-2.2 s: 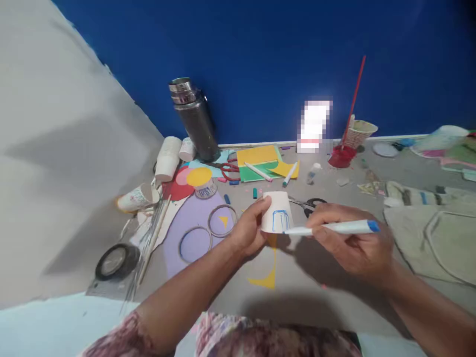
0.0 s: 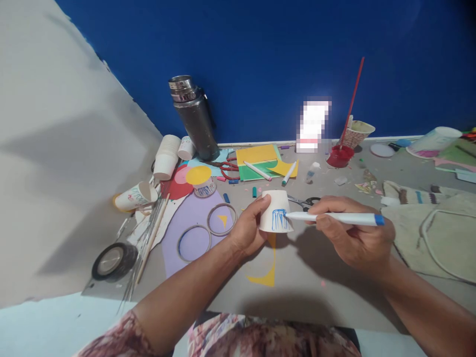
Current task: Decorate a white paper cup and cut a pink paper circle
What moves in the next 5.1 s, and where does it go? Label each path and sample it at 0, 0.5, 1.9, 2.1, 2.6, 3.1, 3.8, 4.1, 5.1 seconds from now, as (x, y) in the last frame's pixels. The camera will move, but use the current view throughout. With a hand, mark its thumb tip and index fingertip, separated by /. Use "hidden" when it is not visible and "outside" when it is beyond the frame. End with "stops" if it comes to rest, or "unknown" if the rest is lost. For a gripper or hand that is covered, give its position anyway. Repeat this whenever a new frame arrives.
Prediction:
white marker with blue end: (335, 218) (339, 219) (336, 226) (337, 225) (340, 225) stops

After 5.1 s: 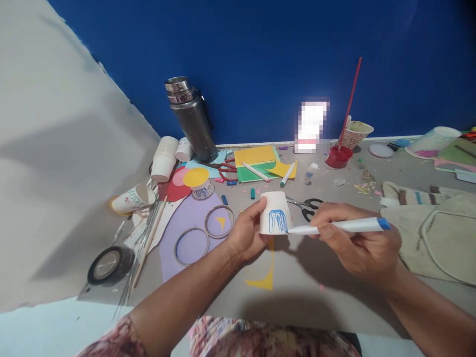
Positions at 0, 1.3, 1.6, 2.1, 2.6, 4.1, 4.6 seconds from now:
white paper cup: (275, 213) (277, 217) (277, 218) (276, 217) (276, 214) (264, 199) (263, 188)
white marker with blue end: (338, 227) (334, 231) (342, 225) (330, 232) (351, 209) (332, 199) (291, 208)
left hand: (269, 195)/(281, 201) (276, 201)/(278, 204) (278, 203)/(278, 203) (279, 203)/(277, 204) (271, 197)/(276, 198) (255, 183)/(269, 188) (270, 207)/(256, 175)
right hand: (317, 220)/(314, 233) (312, 224)/(310, 237) (319, 220)/(312, 226) (311, 223)/(307, 235) (329, 201)/(320, 206) (310, 197)/(302, 193) (289, 222)/(277, 206)

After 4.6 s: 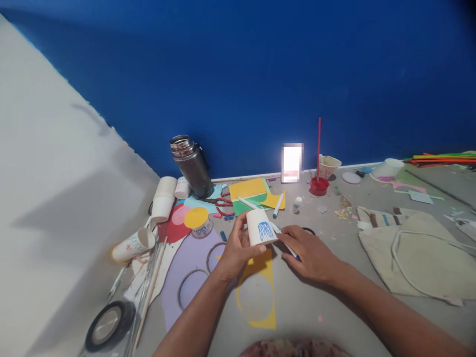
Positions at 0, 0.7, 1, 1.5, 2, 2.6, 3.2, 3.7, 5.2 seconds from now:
white paper cup: (260, 227) (265, 229) (275, 239) (274, 245) (261, 247) (264, 259) (262, 267) (239, 243) (277, 256)
white marker with blue end: (286, 243) (292, 233) (294, 230) (291, 232) (289, 235) (280, 236) (281, 254) (281, 254) hidden
white marker with pink end: (248, 203) (248, 203) (248, 203) (248, 203) (248, 203) (248, 203) (242, 201) (276, 216) (301, 247)
left hand: (268, 247)/(253, 214) (273, 251)/(255, 218) (282, 270)/(267, 225) (279, 274)/(270, 224) (237, 230)/(270, 231) (269, 282)/(255, 241) (273, 310)/(249, 247) (245, 264)/(224, 231) (279, 300)/(269, 230)
right hand: (286, 253)/(274, 238) (280, 252)/(276, 228) (287, 265)/(278, 224) (286, 275)/(279, 230) (284, 248)/(277, 232) (281, 258)/(275, 249) (245, 210)/(248, 206) (263, 207)/(256, 200) (290, 287)/(288, 232)

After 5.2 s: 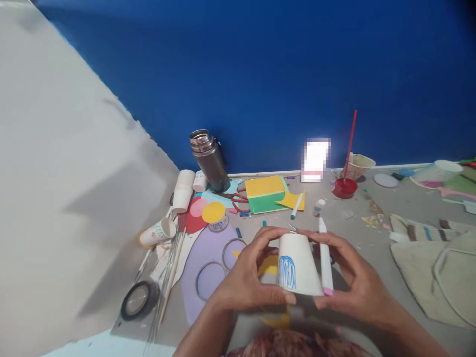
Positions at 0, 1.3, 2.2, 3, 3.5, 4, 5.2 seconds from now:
white marker with pink end: (325, 257) (358, 275) (360, 279) (358, 276) (360, 279) (357, 277) (358, 275)
left hand: (301, 313)/(290, 235) (285, 292)/(292, 240) (287, 294)/(295, 242) stops
right hand: (310, 297)/(310, 239) (329, 264)/(323, 263) (329, 265)/(324, 266) (327, 264)/(323, 267) (330, 267)/(325, 269) stops

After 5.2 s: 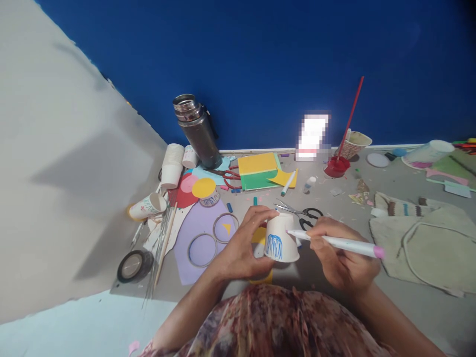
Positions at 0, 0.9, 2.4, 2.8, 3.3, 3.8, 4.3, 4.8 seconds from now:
white paper cup: (281, 238) (285, 241) stops
white marker with pink end: (336, 242) (339, 241) (343, 244) (341, 243) (347, 241) (346, 243) (353, 240) (353, 244)
left hand: (272, 261)/(281, 218) (275, 263)/(283, 219) (277, 267)/(284, 222) (279, 267)/(284, 221) (278, 267)/(283, 222) (282, 267)/(283, 222) (282, 271)/(283, 222) (283, 276)/(278, 222)
right hand: (311, 235)/(305, 240) (313, 233)/(308, 237) (315, 235)/(310, 239) (315, 234)/(309, 241) (320, 233)/(315, 237) (319, 233)/(313, 238) (325, 231)/(320, 237) (323, 236)/(318, 241)

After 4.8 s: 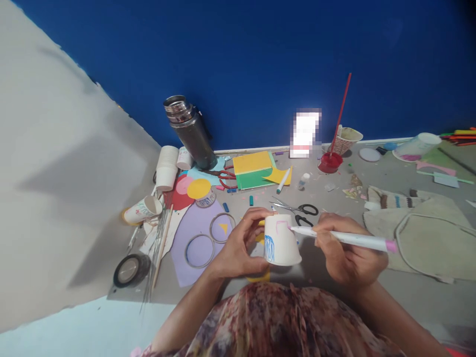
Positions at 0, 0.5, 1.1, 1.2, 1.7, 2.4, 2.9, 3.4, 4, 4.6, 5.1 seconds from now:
white marker with pink end: (343, 237) (342, 242) (341, 240) (344, 241) (330, 249) (348, 242) (347, 241) (335, 244) (342, 240) (336, 244) (339, 239)
left hand: (278, 271)/(272, 219) (275, 269)/(270, 218) (274, 268)/(271, 218) (274, 267)/(272, 218) (272, 263)/(274, 220) (276, 269)/(274, 220) (276, 267)/(274, 220) (278, 266)/(277, 221) (277, 270)/(276, 221) (278, 268)/(276, 221) (279, 273)/(278, 223)
right hand: (315, 230)/(310, 235) (316, 235)/(311, 240) (315, 233)/(310, 241) (317, 234)/(311, 241) (306, 239)/(300, 249) (319, 233)/(316, 240) (320, 233)/(315, 239) (309, 236)/(305, 243) (315, 232)/(310, 237) (311, 238)/(307, 247) (314, 233)/(308, 238)

